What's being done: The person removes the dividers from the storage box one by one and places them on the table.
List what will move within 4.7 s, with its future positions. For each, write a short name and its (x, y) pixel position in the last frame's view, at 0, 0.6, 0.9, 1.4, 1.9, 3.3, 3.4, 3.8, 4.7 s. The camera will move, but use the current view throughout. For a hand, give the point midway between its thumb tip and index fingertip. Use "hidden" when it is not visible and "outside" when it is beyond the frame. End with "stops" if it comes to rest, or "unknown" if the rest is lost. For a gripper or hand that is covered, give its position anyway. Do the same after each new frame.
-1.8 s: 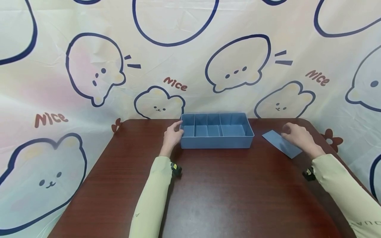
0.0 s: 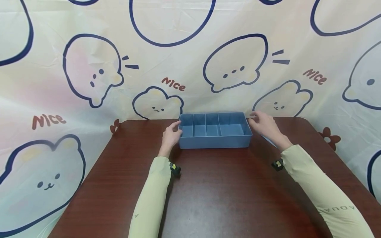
right hand: (246, 117) (237, 120) (232, 121) (227, 121) (223, 121) (215, 125) stops

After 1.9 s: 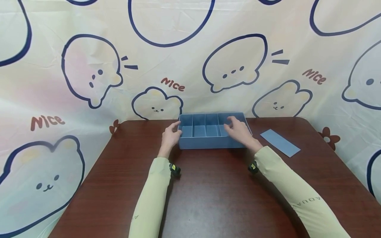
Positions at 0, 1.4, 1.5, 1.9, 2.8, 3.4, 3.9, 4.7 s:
right hand: (222, 121) (215, 125) (215, 125) (214, 127) (215, 128) (215, 126) (215, 126) (215, 123)

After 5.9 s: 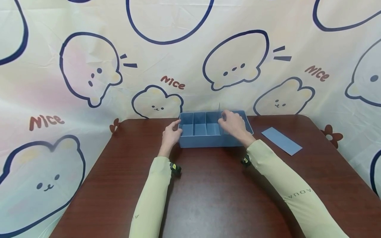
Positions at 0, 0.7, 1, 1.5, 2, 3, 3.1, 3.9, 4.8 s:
blue plastic divider: (220, 119) (222, 117) (222, 116) (224, 116) (227, 118) (229, 125) (230, 125) (239, 128) (249, 132)
right hand: (217, 117) (220, 113) (221, 111) (225, 112) (229, 114) (236, 123) (237, 123) (246, 127) (257, 132)

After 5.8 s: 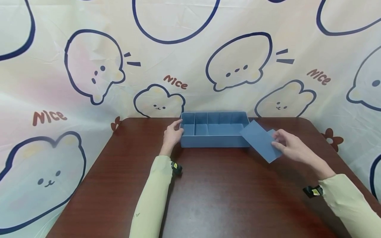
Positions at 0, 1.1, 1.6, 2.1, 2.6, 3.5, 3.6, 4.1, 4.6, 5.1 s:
blue plastic divider: (261, 141) (275, 154) (279, 158) (277, 164) stops
right hand: (269, 141) (279, 153) (281, 156) (280, 162) (280, 162) (280, 161) (279, 161) (274, 149) (264, 137) (252, 130)

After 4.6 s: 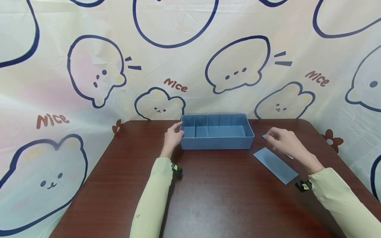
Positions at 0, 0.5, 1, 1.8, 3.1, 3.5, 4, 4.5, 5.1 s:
right hand: (263, 138) (252, 131) (242, 129) (230, 126) (214, 126) (210, 125) (207, 125) (204, 126) (202, 125)

